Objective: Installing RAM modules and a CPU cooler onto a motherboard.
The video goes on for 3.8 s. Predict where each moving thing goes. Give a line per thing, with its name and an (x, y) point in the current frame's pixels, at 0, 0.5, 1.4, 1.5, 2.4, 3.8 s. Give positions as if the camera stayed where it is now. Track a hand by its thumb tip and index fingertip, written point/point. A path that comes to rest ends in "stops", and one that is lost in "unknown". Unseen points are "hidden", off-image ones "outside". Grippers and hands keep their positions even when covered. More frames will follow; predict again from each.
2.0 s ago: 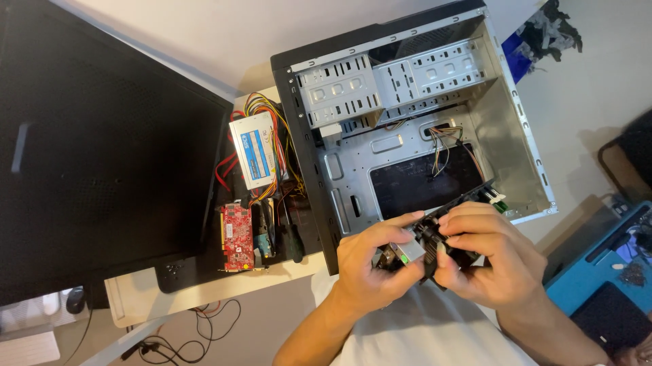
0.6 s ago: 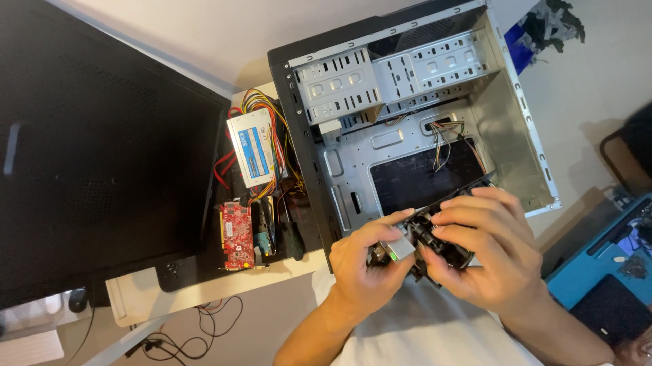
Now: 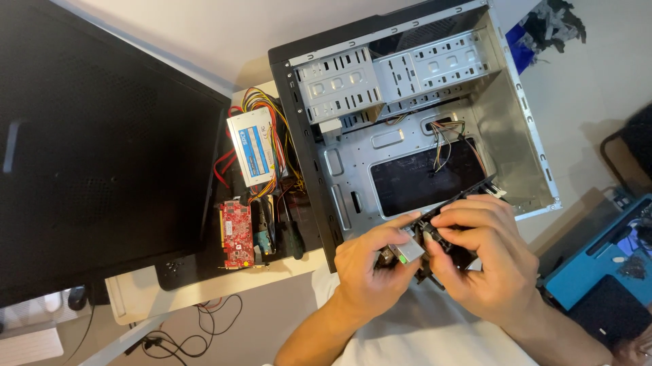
black motherboard with CPU cooler and RAM: (436, 238) (436, 238) (411, 224) (412, 222) (463, 265) (466, 271)
left hand: (415, 242)/(402, 237) (412, 241)/(403, 238) (370, 214)/(351, 208) (369, 216)/(347, 211) (405, 265)/(386, 244) (397, 248)/(405, 240)
right hand: (434, 236)/(447, 241) (433, 236)/(449, 241) (468, 239)/(499, 144) (489, 229)/(476, 139) (521, 263)/(523, 236) (523, 284)/(494, 247)

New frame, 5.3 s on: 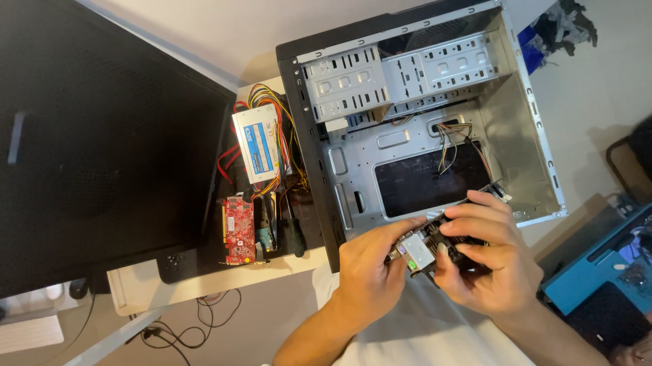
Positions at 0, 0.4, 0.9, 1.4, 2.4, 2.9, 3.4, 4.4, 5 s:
black motherboard with CPU cooler and RAM: (448, 240) (449, 240) (450, 239) (449, 237) (443, 233) (441, 231) (440, 227) (431, 228) (432, 224)
left hand: (392, 252)/(418, 221) (392, 250)/(420, 221) (394, 248)/(420, 219) (396, 242)/(418, 218) (385, 249)/(411, 219) (384, 243)/(408, 215) (384, 237)/(406, 214) (376, 236)/(398, 216) (374, 242)/(397, 221)
right hand: (442, 254)/(470, 253) (442, 253)/(467, 252) (443, 248)/(469, 249) (439, 247)/(469, 244) (440, 255)/(459, 244) (439, 246)/(460, 240) (437, 242)/(461, 239) (430, 245)/(445, 242) (425, 268)/(444, 239)

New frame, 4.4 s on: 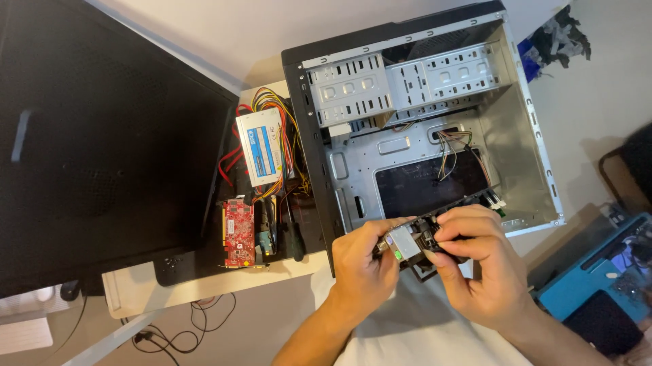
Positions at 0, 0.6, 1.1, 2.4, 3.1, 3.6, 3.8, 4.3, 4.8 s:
black motherboard with CPU cooler and RAM: (438, 234) (438, 230) (441, 232) (437, 241) (412, 225) (405, 211) (409, 212) (414, 220) (424, 217)
left hand: (382, 241)/(405, 221) (380, 247)/(404, 226) (401, 246)/(409, 232) (416, 283)/(426, 259) (350, 213)/(350, 209) (352, 186)/(356, 178) (352, 189)/(357, 183) (369, 179)/(368, 172) (385, 179)/(382, 174)
right hand: (436, 251)/(451, 248) (432, 273)/(450, 245) (433, 287)/(457, 252) (444, 302)/(447, 254) (493, 254)/(448, 222) (458, 218)/(444, 212) (458, 219)/(445, 213) (461, 223)/(443, 200) (467, 227)/(454, 199)

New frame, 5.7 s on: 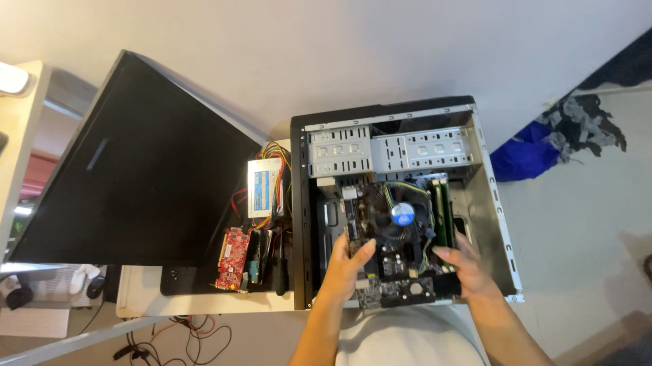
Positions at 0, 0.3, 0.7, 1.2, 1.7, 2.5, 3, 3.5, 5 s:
black motherboard with CPU cooler and RAM: (400, 240) (395, 229) (385, 216) (385, 221) (388, 228) (384, 224) (382, 222) (385, 230) (380, 226)
left hand: (374, 243)/(377, 231) (361, 231)/(362, 223) (354, 213)/(354, 210) (355, 227)/(357, 214) (374, 246)/(371, 238) (380, 265)/(377, 268) (380, 261)/(376, 264) (378, 259)/(379, 265) (377, 259)/(376, 260)
right hand: (436, 251)/(425, 235) (420, 235)/(415, 215) (438, 217)/(431, 203) (423, 213)/(418, 203) (424, 208)/(423, 193) (399, 266)/(403, 264) (392, 261)/(399, 257) (388, 253)/(397, 252) (386, 252)/(391, 248)

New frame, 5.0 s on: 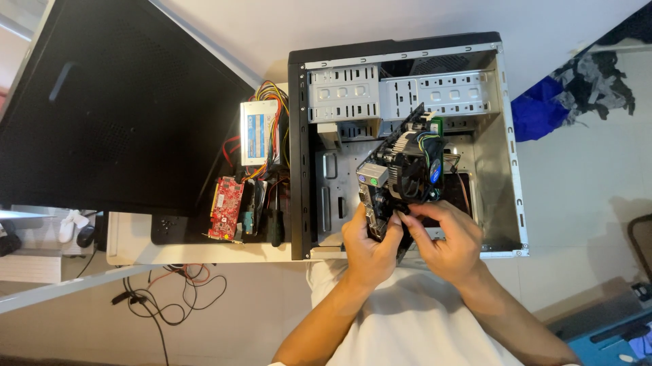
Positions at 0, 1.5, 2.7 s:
black motherboard with CPU cooler and RAM: (401, 183) (405, 203) (409, 201)
left hand: (393, 218)/(392, 220) (374, 211)/(372, 210) (386, 205)/(391, 210)
right hand: (406, 212)/(412, 207) (448, 196)/(452, 184) (404, 208)/(399, 205)

